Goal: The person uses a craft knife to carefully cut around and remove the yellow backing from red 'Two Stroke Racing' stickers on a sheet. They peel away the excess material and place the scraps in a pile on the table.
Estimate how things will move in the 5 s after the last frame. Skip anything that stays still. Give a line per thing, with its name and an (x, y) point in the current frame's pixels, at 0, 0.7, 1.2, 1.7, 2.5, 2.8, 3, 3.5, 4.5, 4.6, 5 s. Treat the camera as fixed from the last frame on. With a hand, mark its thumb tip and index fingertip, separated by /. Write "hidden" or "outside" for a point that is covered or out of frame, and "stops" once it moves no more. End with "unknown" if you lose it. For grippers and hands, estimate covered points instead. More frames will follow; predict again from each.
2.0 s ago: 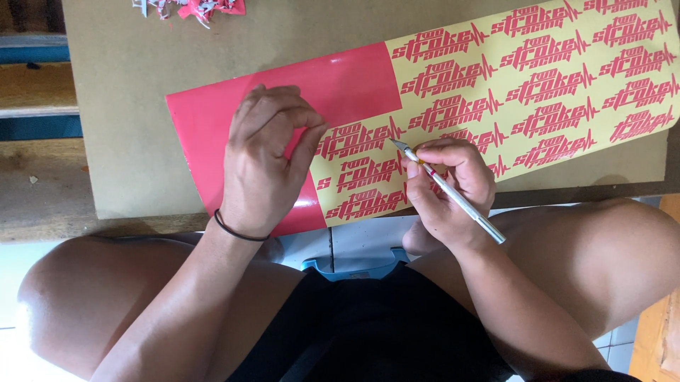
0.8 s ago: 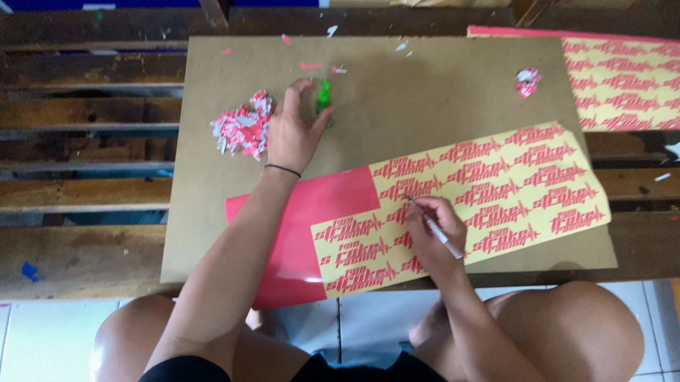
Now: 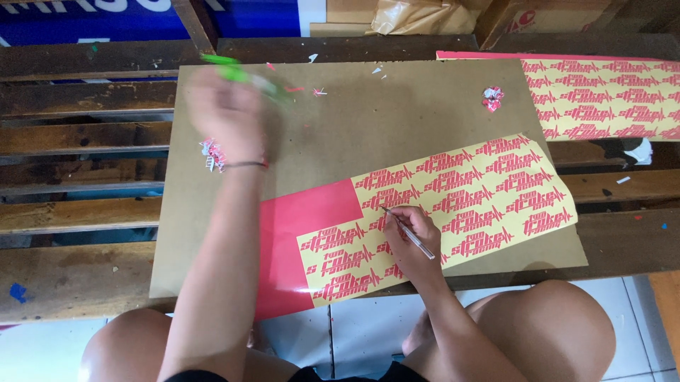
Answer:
silver craft knife: (409, 232) (413, 240) (397, 242) (402, 231) stops
small green flip-top bottle: (246, 77) (300, 119) (293, 138) stops
red and yellow sticker sheet: (398, 221) (398, 221) (399, 234) (396, 236) (392, 232) (385, 225) stops
left hand: (221, 84)/(216, 75) (311, 130)/(298, 103) (310, 179)/(291, 155) (356, 257)/(323, 221) (375, 249)/(343, 214) (349, 259)/(302, 216) (367, 256)/(324, 212) (373, 251)/(337, 214) (352, 255)/(310, 218) (365, 255)/(325, 214) (327, 257)/(283, 227)

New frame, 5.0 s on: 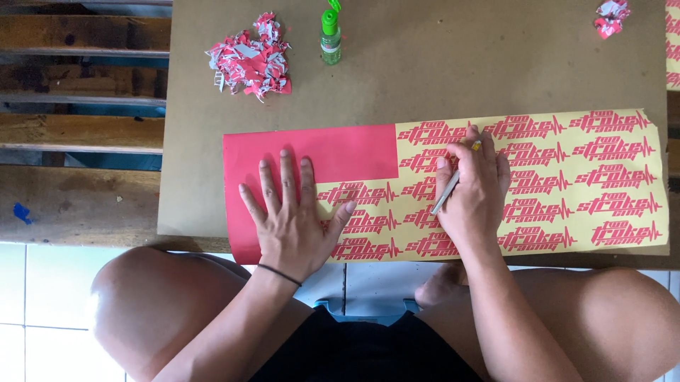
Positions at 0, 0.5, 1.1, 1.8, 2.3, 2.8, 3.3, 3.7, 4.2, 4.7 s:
left hand: (357, 206)/(306, 159) (414, 202)/(375, 148) (406, 213)/(362, 149) (437, 227)/(402, 165) (369, 202)/(315, 156) (425, 207)/(400, 154) (411, 198)/(396, 166) (404, 184)/(394, 151) (414, 197)/(397, 159) (351, 189)/(313, 147)

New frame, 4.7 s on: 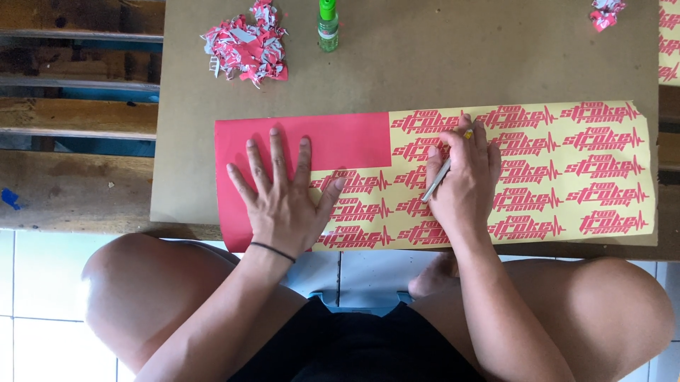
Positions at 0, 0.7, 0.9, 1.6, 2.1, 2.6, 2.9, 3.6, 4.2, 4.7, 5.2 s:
silver craft knife: (445, 167) (445, 166) (444, 167) (444, 167) (445, 168) (443, 168) (465, 166) (446, 201) (438, 198) (436, 196) (438, 190)
left hand: (346, 181)/(308, 140) (342, 196)/(303, 152) (356, 185)/(311, 141) (409, 199)/(388, 158) (403, 188)/(365, 142) (403, 200)/(384, 157) (343, 186)/(314, 148) (383, 199)/(382, 162) (381, 190)/(382, 174) (381, 169)/(378, 173) (373, 167)/(371, 168)
right hand: (433, 148)/(441, 137) (432, 147)/(440, 136) (431, 150)/(439, 138) (432, 148)/(440, 138) (431, 149)/(442, 136) (431, 149)/(439, 139) (456, 144)/(456, 131) (418, 188)/(419, 176) (414, 184)/(413, 180) (411, 181)/(412, 178) (413, 176)/(414, 168)

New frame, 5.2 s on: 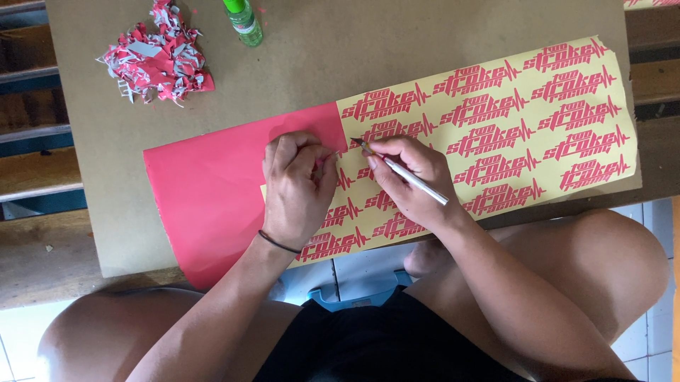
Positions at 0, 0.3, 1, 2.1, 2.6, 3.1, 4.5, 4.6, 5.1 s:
silver craft knife: (401, 171) (426, 157) (396, 184) (396, 190) (390, 202) (387, 201) (389, 204) (386, 205) (382, 209)
long red and white vinyl strip: (339, 155) (334, 156) (334, 156) (319, 161) (322, 162) (322, 162) (318, 163) (317, 163) (311, 161)
left hand: (329, 159)/(327, 160) (320, 158)/(319, 160) (321, 155)/(317, 159) (299, 162)/(297, 165) (299, 160)/(297, 165) (299, 160)/(297, 165) (292, 160)/(290, 167) (292, 159)/(290, 166) (283, 156)/(283, 160)
right hand: (372, 161)/(371, 152) (395, 147)/(394, 134) (365, 172)/(365, 159) (366, 176)/(368, 172) (356, 181)/(363, 183) (356, 180)/(363, 180) (356, 188)/(362, 185) (355, 188)/(359, 186) (349, 191)/(355, 187)

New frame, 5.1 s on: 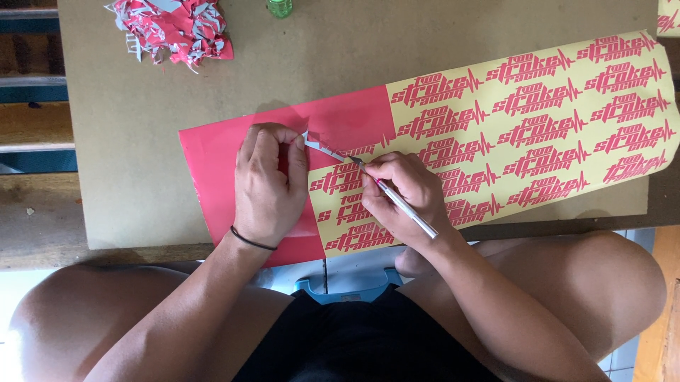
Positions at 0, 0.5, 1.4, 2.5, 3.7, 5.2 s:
silver craft knife: (394, 197) (409, 188) (390, 196) (385, 197) (385, 194) (380, 186)
long red and white vinyl strip: (323, 147) (328, 146) (312, 143) (307, 144) (308, 140) (275, 148)
left hand: (294, 141)/(294, 145) (299, 137)/(299, 141) (284, 131)/(288, 134) (280, 124)/(284, 124) (273, 125)/(280, 126) (257, 137)/(266, 137)
right hand: (361, 179)/(367, 176) (381, 173)/(382, 165) (356, 178)/(364, 178) (354, 183)/(354, 179) (355, 178)/(356, 176) (348, 173)/(351, 169)

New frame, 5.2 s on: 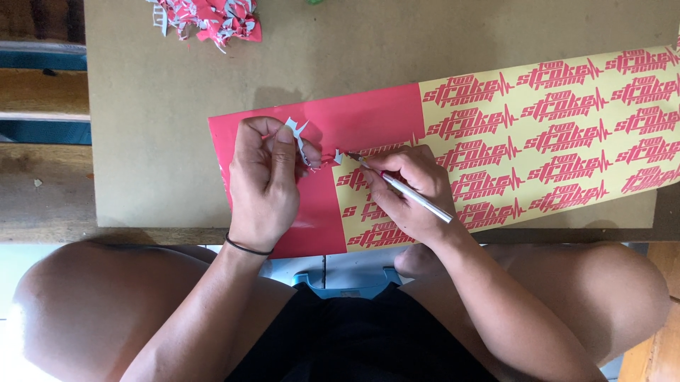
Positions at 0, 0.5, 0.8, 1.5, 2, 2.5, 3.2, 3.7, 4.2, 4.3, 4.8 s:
silver craft knife: (401, 187) (399, 186) (401, 184) (400, 192) (399, 188) (404, 192) (402, 191) (410, 194) (408, 184) (427, 175) (435, 190)
long red and white vinyl strip: (301, 143) (283, 128) outside hidden hidden hidden hidden hidden hidden hidden hidden
small red and white vinyl scrap: (338, 157) (338, 157) (338, 157) (338, 157) (340, 162) (346, 154) (321, 140) hidden hidden hidden hidden
left hand: (284, 131)/(291, 132) (261, 118)/(269, 118) outside (217, 22)/outside (341, 170)/(333, 160) (331, 164)/(324, 164) (304, 144)/(302, 146) outside (237, 34)/outside (297, 103)/(293, 63) (339, 162)/(336, 151)
right hand: (369, 172)/(372, 168) (367, 172)/(367, 167) (369, 174)/(365, 160) (364, 181)/(365, 171) (370, 176)/(370, 167) (375, 174)/(373, 167) (372, 178)/(367, 166) (382, 187)/(378, 171) (381, 178)/(378, 161) (392, 168)/(390, 150) (414, 175)/(415, 162)

